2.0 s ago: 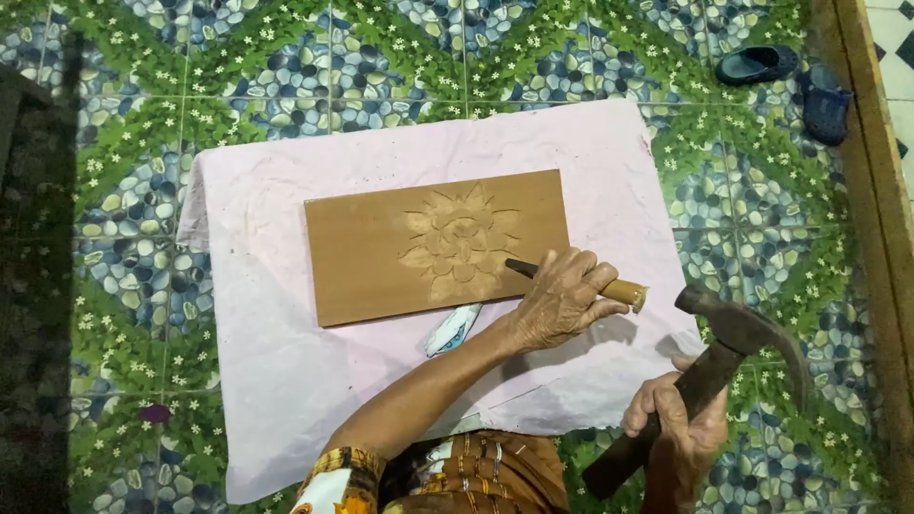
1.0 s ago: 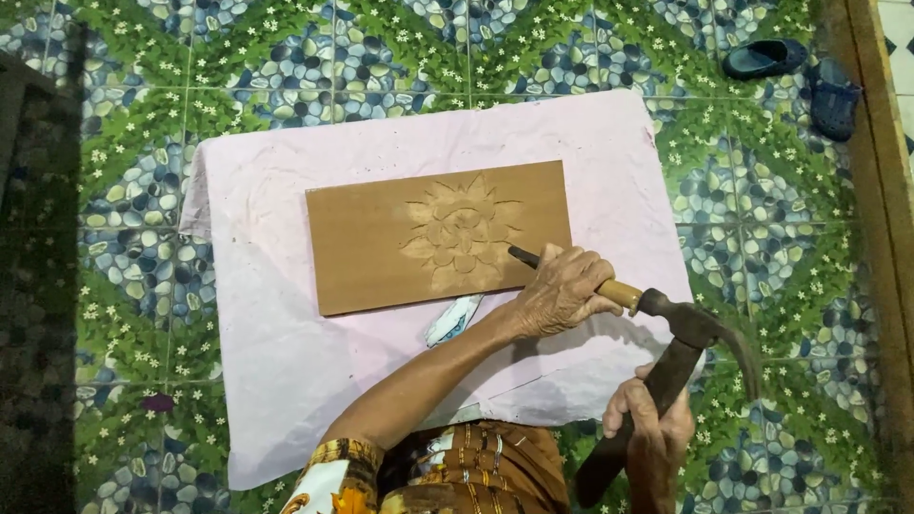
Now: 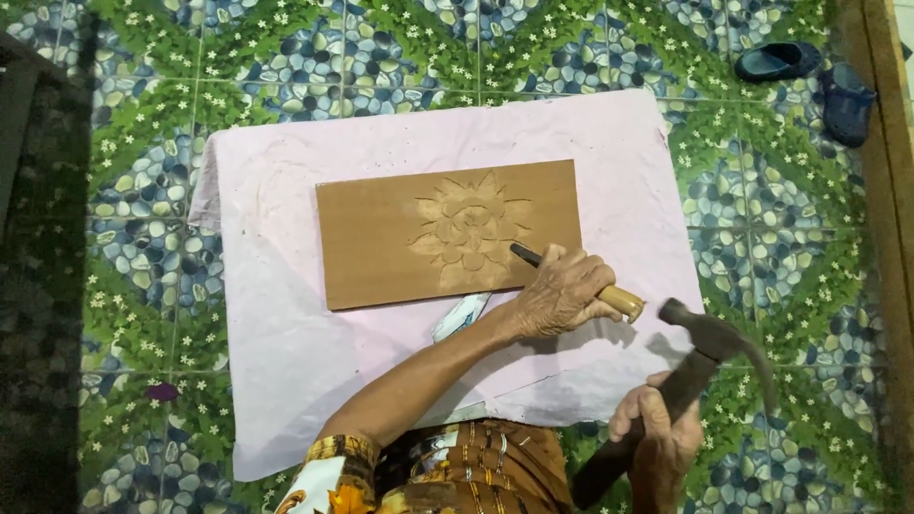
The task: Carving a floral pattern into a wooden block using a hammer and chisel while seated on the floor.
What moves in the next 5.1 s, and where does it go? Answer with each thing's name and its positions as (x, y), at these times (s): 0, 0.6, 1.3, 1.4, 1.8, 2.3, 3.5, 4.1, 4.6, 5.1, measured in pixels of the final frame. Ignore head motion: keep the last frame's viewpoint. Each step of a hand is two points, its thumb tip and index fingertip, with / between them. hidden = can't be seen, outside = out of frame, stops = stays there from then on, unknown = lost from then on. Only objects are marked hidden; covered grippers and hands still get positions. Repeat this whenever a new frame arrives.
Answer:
claw hammer with dark handle: (684, 383) (675, 382) (679, 387) (693, 394) (663, 373) (669, 366) (684, 380) (675, 373) (671, 370) (645, 359)
wooden-handled chisel: (577, 278) (581, 280) (576, 280) (576, 279) (573, 272) (573, 270) (586, 275) (575, 274) (567, 275) (549, 267)
left hand: (620, 314)/(607, 288) (624, 319)/(609, 291) (616, 319)/(607, 293) (615, 316)/(606, 291) (616, 310)/(602, 283) (615, 309)/(603, 284) (625, 319)/(616, 288) (613, 316)/(603, 288) (607, 310)/(597, 293) (587, 297)/(579, 276)
right hand: (650, 393)/(656, 377) (646, 397)/(648, 381) (648, 396)/(652, 380) (652, 399)/(658, 388) (633, 383)/(631, 374) (641, 379)/(640, 368) (652, 389)/(647, 398) (649, 384)/(646, 375) (642, 383)/(641, 372) (617, 373)/(618, 360)

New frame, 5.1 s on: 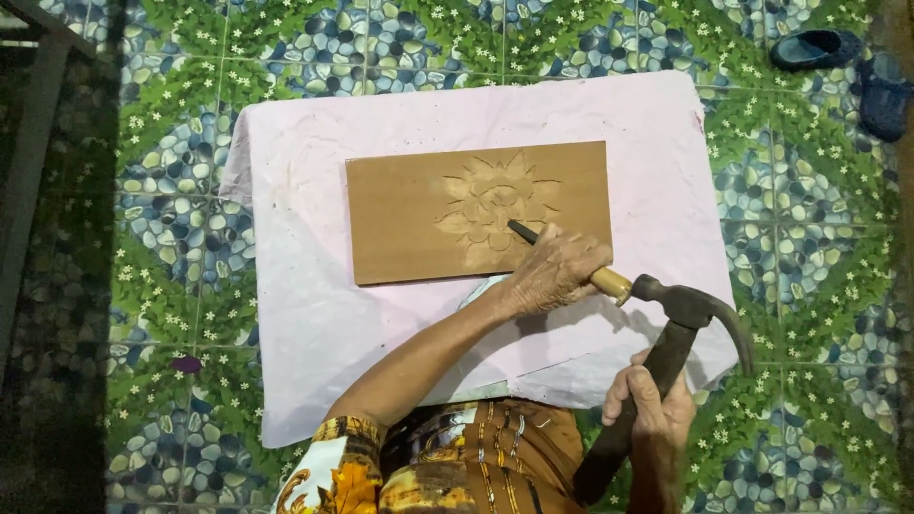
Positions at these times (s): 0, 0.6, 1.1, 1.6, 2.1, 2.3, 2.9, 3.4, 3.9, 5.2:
claw hammer with dark handle: (667, 356) (702, 355) (654, 336) (663, 330) (605, 272) (584, 251) (565, 230) (585, 221) (591, 213) (637, 306)
wooden-handled chisel: (570, 258) (567, 242) (557, 246) (559, 253) (422, 244) (426, 251) (426, 265) (471, 200) (546, 233) (538, 221)
left hand: (608, 290)/(601, 268) (611, 257)/(598, 253) (603, 251)/(578, 259) (594, 272)/(584, 260) (457, 261)/(468, 199) (466, 268)/(473, 209) (484, 293)/(472, 245) (499, 183)/(499, 154) (588, 247)/(588, 227) (578, 230)/(569, 228)
right hand: (637, 369)/(639, 356) (666, 368)/(670, 356) (620, 354)/(624, 339) (631, 350)/(636, 333) (585, 278)/(585, 282) (559, 251)/(565, 257) (549, 241)/(576, 229) (567, 223)/(585, 226) (583, 250)/(590, 228) (602, 336)/(605, 329)

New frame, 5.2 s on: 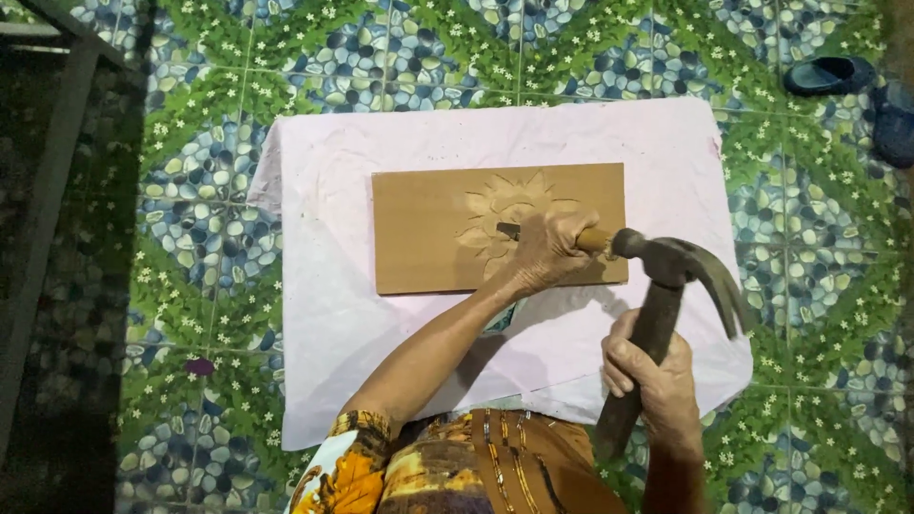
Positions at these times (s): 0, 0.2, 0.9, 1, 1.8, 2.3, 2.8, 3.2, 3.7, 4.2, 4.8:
claw hammer with dark handle: (654, 320) (652, 317) (678, 327) (655, 316) (673, 334) (645, 339) (630, 341) (652, 348) (673, 321) (666, 281) (682, 256)
wooden-handled chisel: (557, 236) (561, 235) (562, 238) (560, 235) (563, 256) (557, 257) (556, 260) (559, 253) (561, 232) (562, 219) (567, 210)
left hand: (596, 246)/(587, 243) (593, 250)/(595, 244) (597, 246)/(586, 244) (602, 244)/(594, 238) (593, 267)/(586, 267) (584, 274)/(583, 273) (583, 279)/(586, 279) (591, 270)/(583, 268) (611, 235)/(591, 236) (597, 228)/(595, 222) (605, 209)/(598, 211)
right hand: (619, 348)/(622, 341) (610, 341)/(615, 334) (628, 344)/(639, 331) (612, 339)/(620, 328) (626, 356)/(636, 344) (600, 362)/(607, 354) (592, 366)/(596, 358) (609, 371)/(611, 359) (625, 343)/(634, 332) (625, 313)/(630, 308) (644, 280)/(652, 280)

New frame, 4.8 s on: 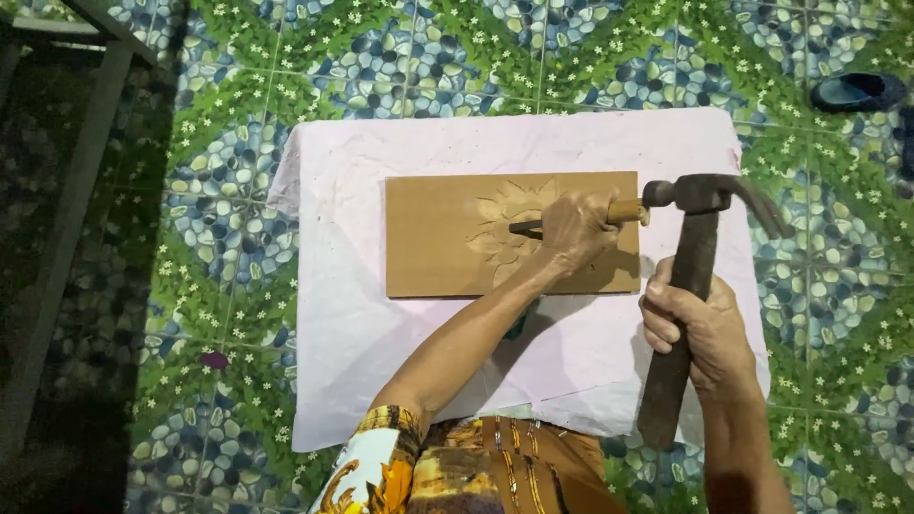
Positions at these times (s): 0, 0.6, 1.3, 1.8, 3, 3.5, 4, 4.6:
claw hammer with dark handle: (693, 267) (697, 262) (701, 269) (749, 297) (671, 320) (667, 316) (691, 312) (680, 322)
wooden-handled chisel: (577, 218) (576, 219) (578, 231) (587, 246) (565, 245) stops
left hand: (615, 218)/(608, 219) (612, 222)/(612, 204) (615, 234)/(615, 222) (632, 255)/(609, 261) (611, 255)/(594, 250) (608, 248)/(597, 248) (614, 249)/(590, 250) (608, 255)/(581, 257)
right hand: (654, 290)/(662, 290) (661, 283)/(668, 278) (660, 297)/(669, 292) (696, 319)/(705, 309) (631, 348)/(638, 339) (626, 345)/(633, 337) (642, 341)/(654, 328) (633, 348)/(644, 340)

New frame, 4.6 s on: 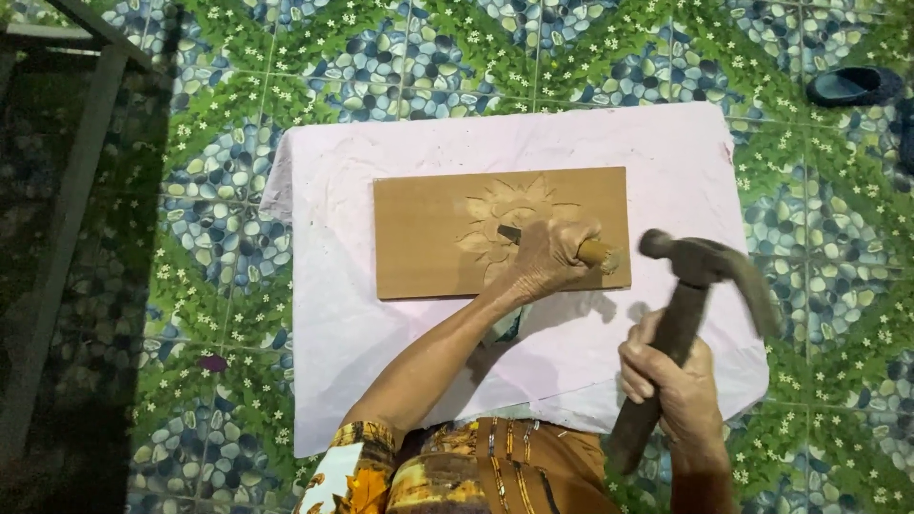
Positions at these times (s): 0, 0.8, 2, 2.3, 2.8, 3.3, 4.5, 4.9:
claw hammer with dark handle: (678, 323) (659, 329) (725, 220) (709, 207) (684, 191) (681, 183) (644, 194) (648, 191)
wooden-handled chisel: (557, 244) (559, 257) (575, 199) (571, 201) (568, 191) (569, 190) (563, 192) (561, 206)
left hand: (605, 255)/(577, 257) (605, 276)/(588, 262) (609, 199)/(602, 181) (601, 198)/(597, 179) (600, 184)/(593, 165) (594, 179)/(590, 165) (598, 173)/(590, 164) (598, 193)/(599, 191)
right hand: (631, 350)/(642, 342) (618, 357)/(625, 352) (707, 235)/(690, 216) (695, 228)/(672, 207) (654, 205)/(652, 192) (651, 200)/(654, 190) (632, 217)/(645, 206) (636, 220)/(644, 193)

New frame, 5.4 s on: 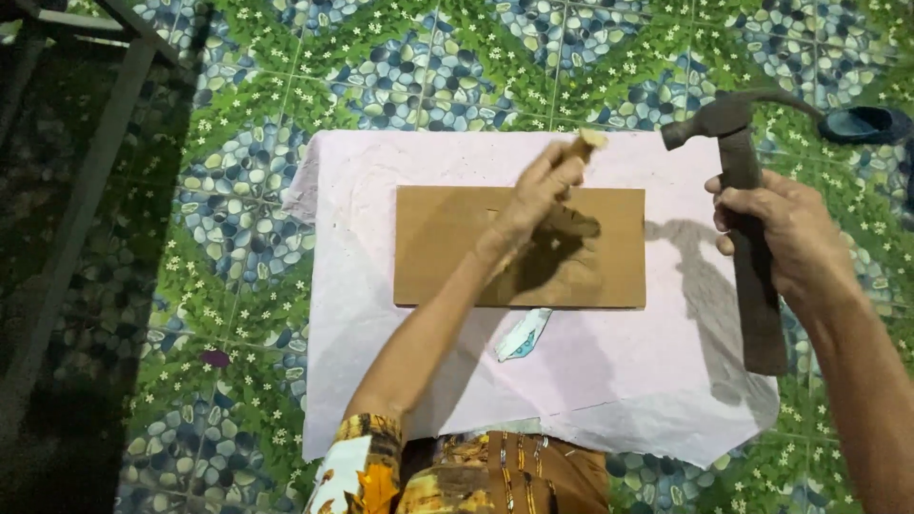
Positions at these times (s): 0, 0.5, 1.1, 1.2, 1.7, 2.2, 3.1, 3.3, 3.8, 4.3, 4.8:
claw hammer with dark handle: (743, 193) (703, 206) (700, 171) (687, 156) (688, 134) (682, 155) (685, 131) (699, 125) (692, 137) (675, 145) (677, 123)
left hand: (584, 165)/(590, 157) (550, 149)/(567, 140) (548, 152)/(566, 143) (552, 152)/(571, 141) (560, 162)/(582, 154) (560, 152)/(581, 143) (567, 159)/(594, 149) (568, 160)/(593, 154) (572, 165)/(595, 161) (568, 160)/(589, 158) (552, 153)/(575, 146)
right hand: (727, 196)/(715, 185) (683, 206)/(685, 193) (678, 170)/(690, 118) (665, 156)/(668, 99) (665, 138)/(660, 81) (661, 165)/(658, 111) (659, 138)/(660, 73) (674, 130)/(676, 66) (668, 147)/(667, 86) (657, 157)/(654, 94) (658, 131)/(658, 68)

